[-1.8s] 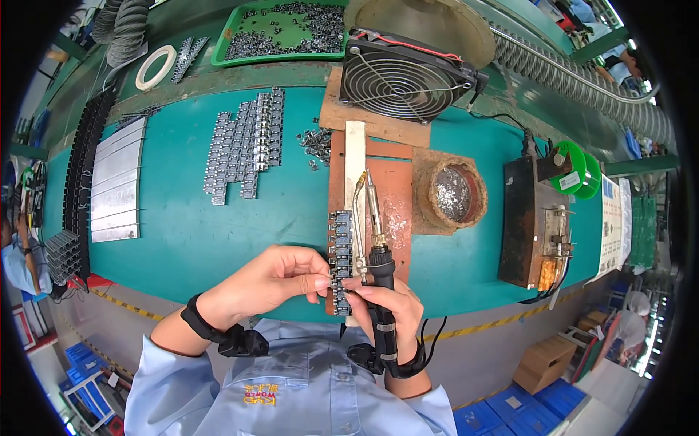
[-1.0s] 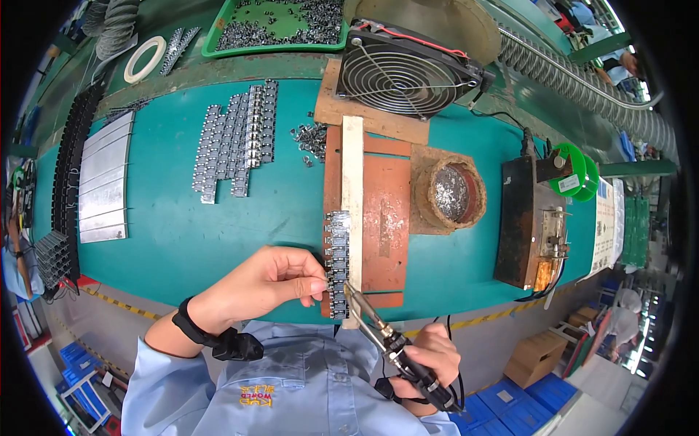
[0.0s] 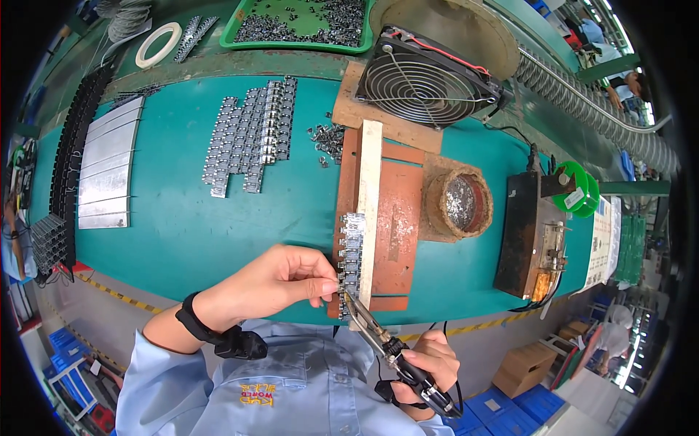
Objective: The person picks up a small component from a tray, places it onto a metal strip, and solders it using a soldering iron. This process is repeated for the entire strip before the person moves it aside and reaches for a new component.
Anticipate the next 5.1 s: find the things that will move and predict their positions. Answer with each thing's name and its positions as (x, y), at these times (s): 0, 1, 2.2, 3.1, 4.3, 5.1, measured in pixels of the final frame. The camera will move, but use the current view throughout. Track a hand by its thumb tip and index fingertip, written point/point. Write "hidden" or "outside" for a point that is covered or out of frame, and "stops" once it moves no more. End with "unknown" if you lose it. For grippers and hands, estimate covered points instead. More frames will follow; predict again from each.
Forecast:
black-handled soldering iron: (395, 351) (438, 276) (434, 277) (435, 277) (437, 297) (389, 357)
small black component: hidden hidden (323, 270) (332, 297) (336, 293) (340, 293)
right hand: (387, 377)/(407, 351) (421, 313)/(451, 281) (412, 307)/(445, 283) (414, 305)/(447, 283) (425, 333)/(448, 300) (382, 383)/(403, 358)

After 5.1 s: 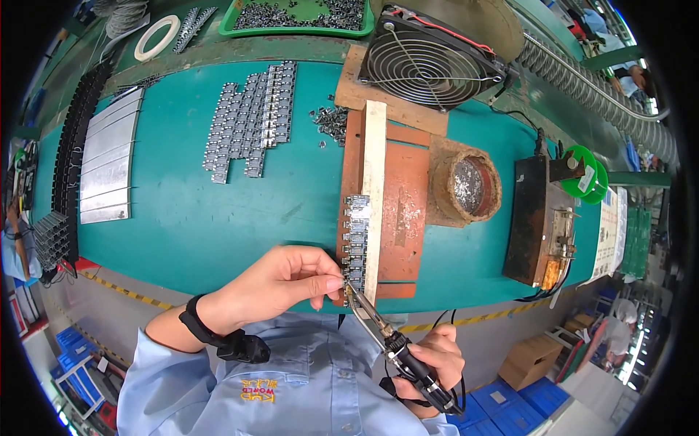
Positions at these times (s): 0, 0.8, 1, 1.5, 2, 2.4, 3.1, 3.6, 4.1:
black-handled soldering iron: (396, 347) (397, 347) (396, 347) (470, 247) (460, 257) stops
left hand: (338, 283)/(339, 289) (338, 282)/(339, 288) (338, 282)/(339, 287) (336, 281)/(337, 287) (303, 207)/(301, 204) (311, 154)/(315, 140) (322, 291)/(326, 287) (332, 288)/(330, 292) (331, 289)/(328, 297)
right hand: (389, 374)/(411, 348) (390, 375)/(412, 348) (390, 377)/(414, 347) (459, 280)/(491, 261) (446, 282)/(474, 272) (442, 279)/(472, 275) (436, 289)/(469, 272) stops

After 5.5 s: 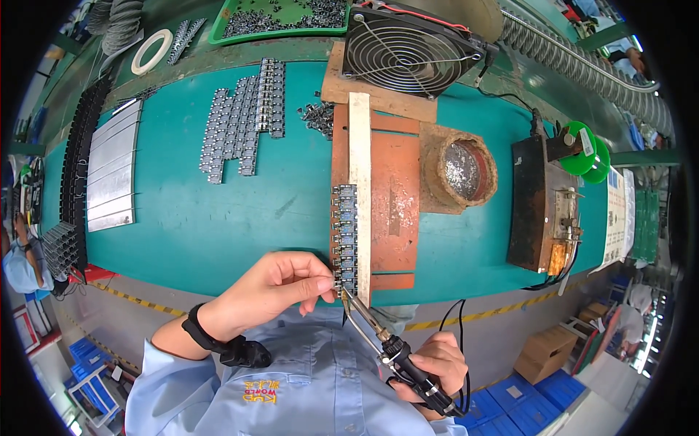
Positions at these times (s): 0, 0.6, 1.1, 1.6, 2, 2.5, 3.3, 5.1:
black-handled soldering iron: (395, 351) (393, 351) (400, 349) (413, 343) (424, 338) (470, 238) (458, 241) (456, 238)

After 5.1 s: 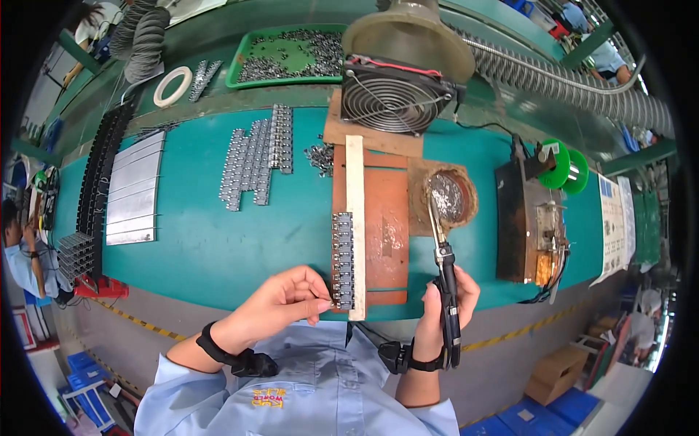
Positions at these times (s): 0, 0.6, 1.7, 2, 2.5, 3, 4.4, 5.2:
black-handled soldering iron: (444, 259) (442, 262) (422, 294) (423, 299) (419, 302) (408, 292) (393, 367) (390, 365)
small black component: (333, 302) (336, 307) (375, 362) (377, 367) (374, 369) (367, 359) (340, 308) (340, 307)
left hand: (327, 307)/(327, 301) (329, 307)/(329, 292) (366, 360)/(360, 357) (365, 365)/(357, 366) (363, 368)/(346, 371) (354, 356)/(338, 356) (330, 309)/(319, 289) (331, 303)/(320, 288)
right hand: (432, 287)/(455, 270) (428, 290)/(453, 272) (372, 377)/(419, 336) (375, 379)/(421, 339) (376, 380)/(419, 344) (375, 373)/(414, 326) (381, 394)/(416, 373) (378, 394)/(413, 372)

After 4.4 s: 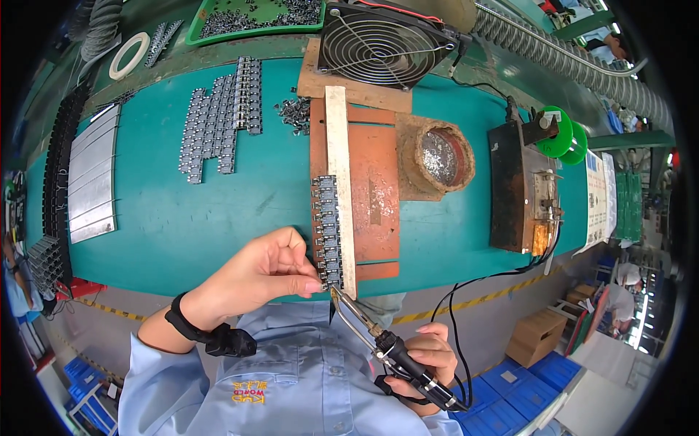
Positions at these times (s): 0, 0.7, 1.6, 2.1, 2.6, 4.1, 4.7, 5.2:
black-handled soldering iron: (389, 347) (385, 345) (385, 345) (442, 312) (454, 214) (436, 213) (432, 213) (430, 212)
metal strip of small boards: (327, 232) (327, 232) (327, 232) (327, 232) (325, 233) (340, 231) (342, 204) (337, 209)
left hand: (314, 288)/(299, 265) (315, 281)/(301, 264) (314, 280)/(300, 265) (315, 279)/(299, 265) (315, 285)/(300, 266) (341, 292)/(334, 273) (348, 263)/(331, 232) (341, 276)/(340, 237)
right hand: (378, 377)/(415, 352) (374, 376)/(411, 351) (376, 377)/(412, 349) (420, 351)/(453, 319) (436, 251)/(462, 220) (422, 246)/(446, 218) (418, 247)/(441, 220) (415, 246)/(438, 219)

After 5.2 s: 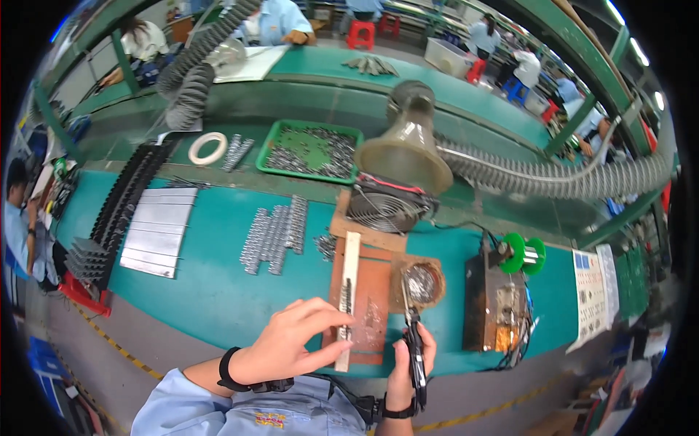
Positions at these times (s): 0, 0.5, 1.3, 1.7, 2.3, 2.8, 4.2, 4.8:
metal strip of small boards: (345, 310) (245, 155) stops
metal strip of small boards: (292, 221) (292, 221) hidden hidden (288, 218) (285, 223) (336, 326) (335, 326)
left hand: (341, 344)/(344, 319) (235, 189)/(229, 172) (302, 220)/(292, 211) (299, 217)/(289, 210) (294, 220)/(284, 216) (294, 220)/(288, 220) (334, 326)/(325, 323) (335, 325)/(326, 322)

